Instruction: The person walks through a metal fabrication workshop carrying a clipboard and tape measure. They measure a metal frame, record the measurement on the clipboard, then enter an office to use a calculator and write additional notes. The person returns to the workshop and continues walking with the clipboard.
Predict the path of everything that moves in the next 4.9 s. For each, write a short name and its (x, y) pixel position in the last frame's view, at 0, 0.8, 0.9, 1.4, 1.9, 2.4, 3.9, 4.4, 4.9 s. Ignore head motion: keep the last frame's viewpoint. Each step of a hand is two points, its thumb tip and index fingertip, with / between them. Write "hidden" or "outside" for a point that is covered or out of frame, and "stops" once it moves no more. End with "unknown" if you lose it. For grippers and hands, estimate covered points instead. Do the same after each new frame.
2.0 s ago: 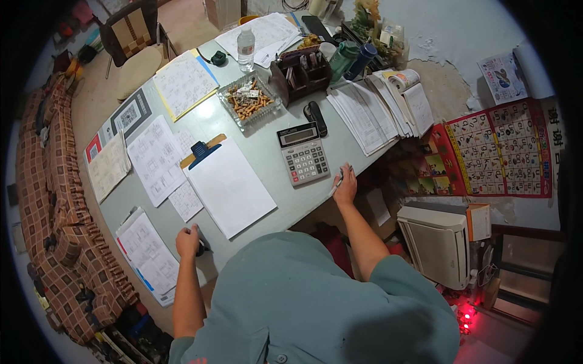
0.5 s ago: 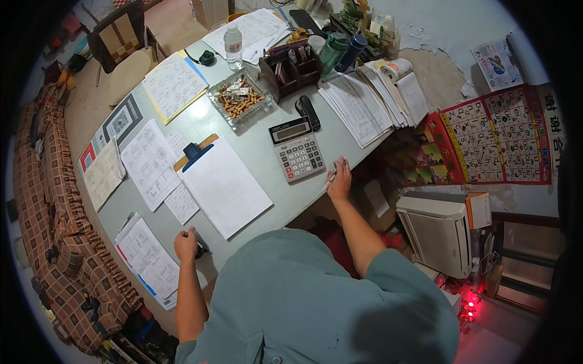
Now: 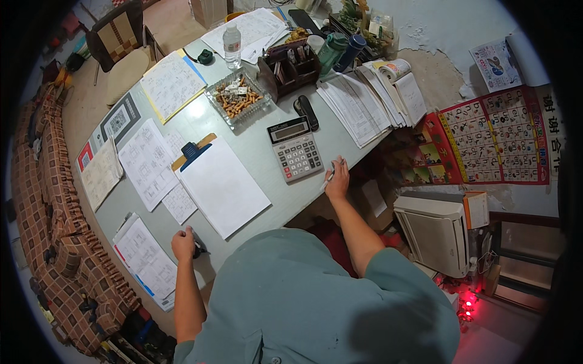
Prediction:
black and white pen: (328, 179) (328, 178) (329, 177) (328, 178) (328, 178) (328, 178) (318, 181) (313, 194) (324, 187)

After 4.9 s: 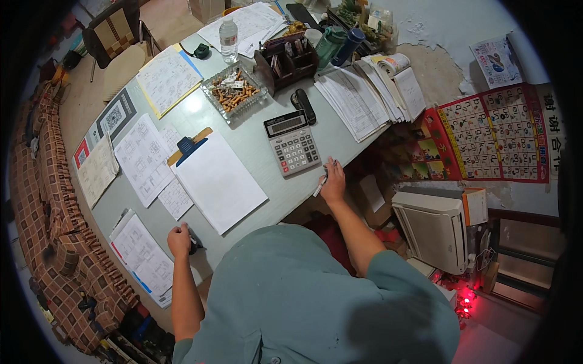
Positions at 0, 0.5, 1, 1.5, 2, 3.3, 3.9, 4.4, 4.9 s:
clipboard with blue clip and white paper: (218, 181) (218, 181) (218, 181) (218, 181) (218, 181) (216, 180) (159, 209) (124, 284) (121, 324)
black and white pen: (322, 182) (321, 179) (296, 199) (319, 170) (268, 189) (272, 172) (220, 188) (143, 289) (104, 306)
black tape measure: (192, 244) (192, 244) (193, 245) (192, 245) (198, 245) (208, 240) (174, 281) (150, 329) outside
left hand: (183, 223)/(185, 236) (184, 223)/(184, 236) (183, 223)/(184, 236) (184, 223)/(185, 236) (191, 224)/(192, 233) (209, 221)/(212, 217) (169, 272)/(170, 254) (133, 323)/(127, 304) (137, 362)/(126, 346)
right hand: (325, 176)/(326, 166) (322, 173)/(323, 163) (296, 187)/(292, 180) (319, 164)/(321, 151) (263, 185)/(259, 174) (250, 178)/(254, 173) (196, 203)/(203, 192) (136, 296)/(136, 286) (106, 315)/(102, 308)

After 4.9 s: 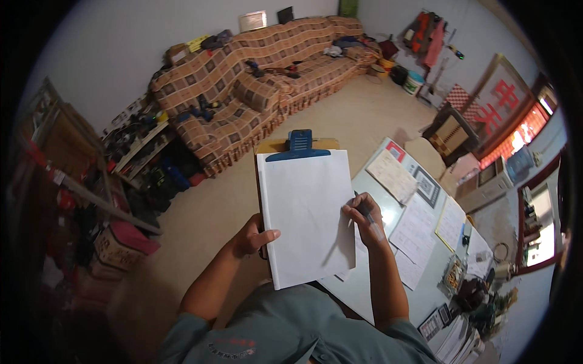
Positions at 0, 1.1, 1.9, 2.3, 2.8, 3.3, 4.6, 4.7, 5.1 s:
clipboard with blue clip and white paper: (305, 212) (251, 149) (242, 152) (239, 152) (241, 152) stops
black and white pen: (368, 216) (223, 125) (198, 129) (194, 128) (199, 126) stops
left hand: (276, 234)/(287, 217) (206, 146)/(227, 123) (193, 151)/(215, 129) (189, 151)/(213, 129) (191, 149)/(215, 125) (192, 154)/(222, 124) stops
right hand: (347, 210)/(356, 207) (214, 116)/(210, 102) (199, 116)/(194, 106) (195, 116)/(191, 107) (198, 114)/(196, 106) (203, 113)/(200, 106) stops

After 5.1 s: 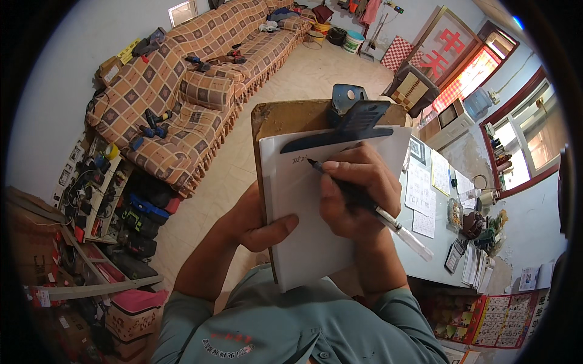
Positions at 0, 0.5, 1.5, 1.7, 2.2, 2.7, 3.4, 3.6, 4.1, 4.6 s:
clipboard with blue clip and white paper: (323, 191) (320, 191) (318, 189) (315, 186) (261, 183) (251, 145) (235, 93) (245, 70) (280, 44) (263, 65)
black and white pen: (369, 205) (366, 207) (363, 202) (368, 180) (335, 169) (305, 144) (311, 101) (322, 124) (326, 128) (362, 89)
black tape measure: hidden hidden hidden hidden hidden (213, 166) (218, 108) (230, 79) (268, 46) (259, 67)
left hand: (284, 227)/(307, 168) (283, 227)/(302, 166) (281, 223)/(300, 166) (280, 209)/(296, 165) (224, 176)/(235, 163) (222, 139)/(228, 135) (221, 92)/(222, 95) (235, 67)/(234, 71) (274, 38)/(273, 42) (262, 61)/(259, 66)
right hand: (328, 174)/(336, 167) (325, 175)/(332, 168) (322, 173)/(327, 169) (327, 160)/(331, 147) (311, 162)/(315, 161) (283, 140)/(291, 139) (304, 100)/(310, 101) (316, 124)/(320, 124) (322, 127)/(325, 130) (358, 87)/(359, 88)

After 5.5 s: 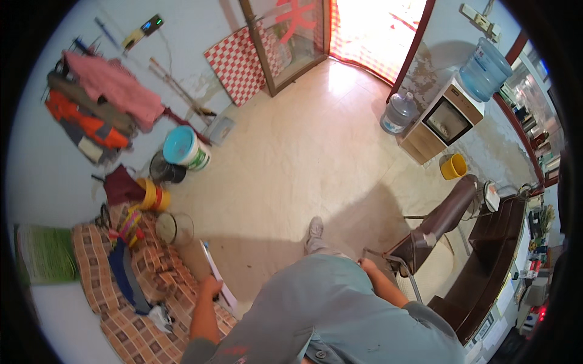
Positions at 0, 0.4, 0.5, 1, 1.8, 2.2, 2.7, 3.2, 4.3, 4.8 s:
clipboard with blue clip and white paper: (219, 278) (248, 237) (248, 221) (250, 117) (296, 65) (311, 51) (336, 38) (340, 23) outside outside
black and white pen: (360, 262) (373, 171) (374, 162) (373, 145) (354, 27) (350, 11) outside hidden (387, 0) outside
black tape measure: (216, 296) (220, 221) (223, 203) (237, 125) hidden hidden (338, 42) (341, 25) outside outside
pink and yellow checkered door curtain: (376, 36) (376, 36) (376, 36) (376, 36) (376, 36) outside (432, 5) (421, 15) hidden hidden
left hand: (222, 283)/(216, 283) (255, 248)/(255, 251) (255, 230)/(256, 234) (248, 117)/(247, 122) (303, 65)/(298, 69) (314, 53)/(308, 57) (343, 39)/(340, 43) (346, 23)/(343, 27) outside outside
right hand: (354, 264)/(357, 263) (367, 165)/(366, 174) (367, 157)/(369, 165) (370, 144)/(370, 151) (350, 24)/(352, 29) (348, 10)/(354, 8) outside outside outside/(387, 1) outside

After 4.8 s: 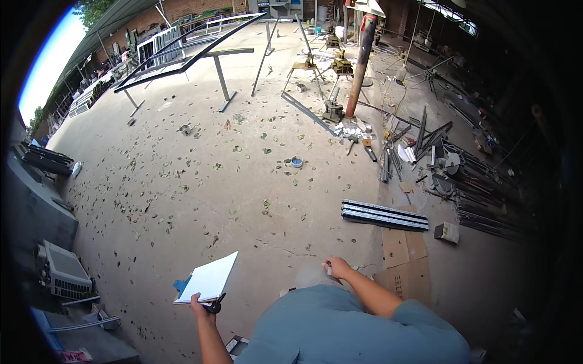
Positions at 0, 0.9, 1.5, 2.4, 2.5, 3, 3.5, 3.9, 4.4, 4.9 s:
clipboard with blue clip and white paper: (208, 278) (215, 150) (250, 81) (246, 51) (246, 48) (257, 36) (254, 36) (256, 29) (267, 26) (279, 18)
black and white pen: (329, 268) (329, 174) (331, 159) (327, 86) (324, 82) (311, 67) (300, 55) (295, 43) (299, 56) (317, 40)
black tape measure: (213, 308) (211, 171) (237, 92) hidden hidden hidden hidden hidden hidden hidden
left hand: (198, 295)/(200, 288) (202, 152)/(204, 155) (238, 79)/(239, 87) (239, 49)/(237, 54) (240, 46)/(239, 51) (252, 36)/(252, 39) (250, 35)/(249, 39) (250, 27)/(250, 30) (261, 22)/(261, 26) (274, 15)/(274, 18)
right hand: (323, 266)/(326, 264) (324, 168)/(325, 178) (330, 151)/(329, 158) (321, 83)/(326, 91) (317, 91)/(321, 98) (316, 83)/(319, 85) (297, 56)/(299, 56) (293, 43)/(295, 44) (298, 56)/(298, 57) (315, 40)/(316, 42)

